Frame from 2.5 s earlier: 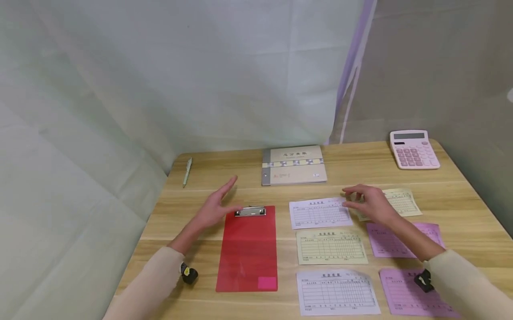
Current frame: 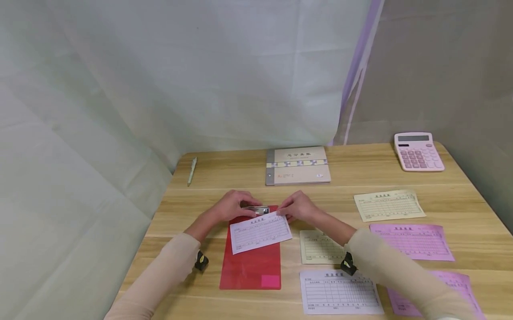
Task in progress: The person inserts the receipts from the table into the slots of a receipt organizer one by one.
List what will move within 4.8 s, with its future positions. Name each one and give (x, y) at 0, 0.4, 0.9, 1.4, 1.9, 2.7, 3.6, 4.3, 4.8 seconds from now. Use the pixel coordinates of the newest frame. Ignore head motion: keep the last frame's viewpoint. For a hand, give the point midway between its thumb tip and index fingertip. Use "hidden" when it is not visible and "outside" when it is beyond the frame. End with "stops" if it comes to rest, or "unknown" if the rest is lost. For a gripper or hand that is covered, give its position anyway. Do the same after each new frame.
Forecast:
white paper receipt: (261, 233) (257, 234) (255, 234) (255, 233) (253, 225) stops

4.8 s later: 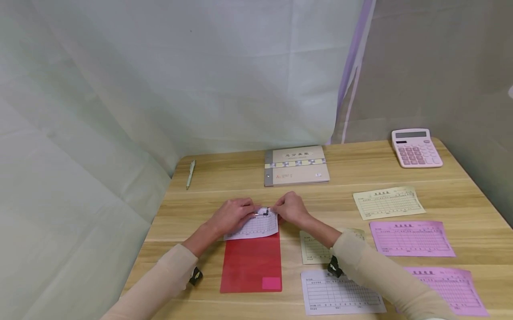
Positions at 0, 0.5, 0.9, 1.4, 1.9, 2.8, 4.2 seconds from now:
yellow paper receipt: (319, 249) (319, 249) (319, 249) (319, 249) (319, 249) (327, 244) (269, 229)
right hand: (263, 211) (266, 209) (284, 194) (323, 206) (347, 227) (336, 217) (281, 202)

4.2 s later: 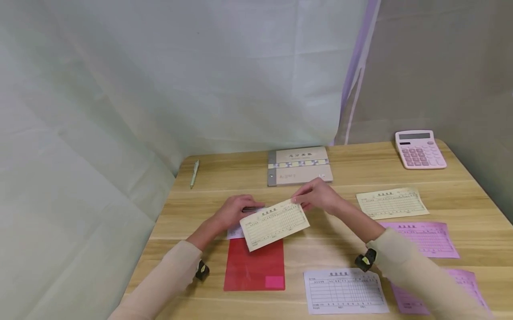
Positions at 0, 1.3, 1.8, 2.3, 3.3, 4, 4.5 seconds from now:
yellow paper receipt: (274, 224) (257, 232) (256, 224) stops
right hand: (284, 202) (266, 214) stops

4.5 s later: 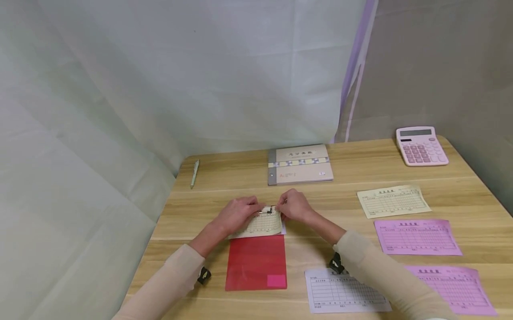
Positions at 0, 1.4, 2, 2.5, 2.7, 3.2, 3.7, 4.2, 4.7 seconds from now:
white paper receipt: (347, 291) (347, 291) (347, 291) (347, 291) (347, 291) (347, 291) (347, 291) (347, 289) (337, 264)
right hand: (268, 210) (268, 210) (267, 214) (272, 210) (280, 202) (333, 221) (353, 260) (356, 271) (346, 245)

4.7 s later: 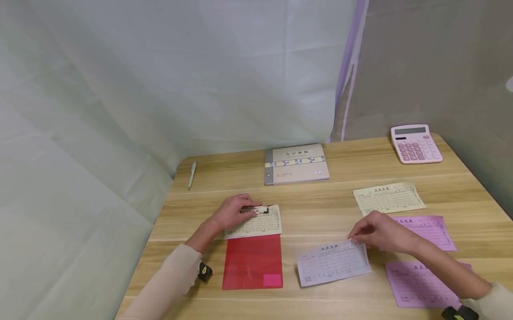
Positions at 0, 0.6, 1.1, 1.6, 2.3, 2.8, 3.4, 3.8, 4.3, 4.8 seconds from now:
white paper receipt: (333, 262) (315, 236) (315, 236) (311, 234) (279, 222) (271, 232) (257, 233) (256, 229) (255, 223) (254, 223)
right hand: (342, 243) (322, 222) (327, 220) (321, 214) (291, 206) (279, 210) (264, 211) (265, 210) (266, 208) (265, 213)

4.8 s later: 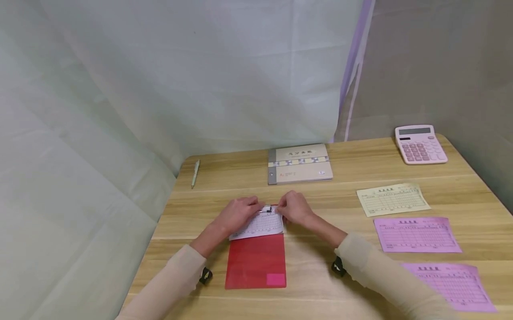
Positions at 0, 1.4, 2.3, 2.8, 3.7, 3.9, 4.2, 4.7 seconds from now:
right hand: (268, 213) (269, 213) (286, 195) (342, 169) (397, 178) (403, 179) (409, 185) (412, 187)

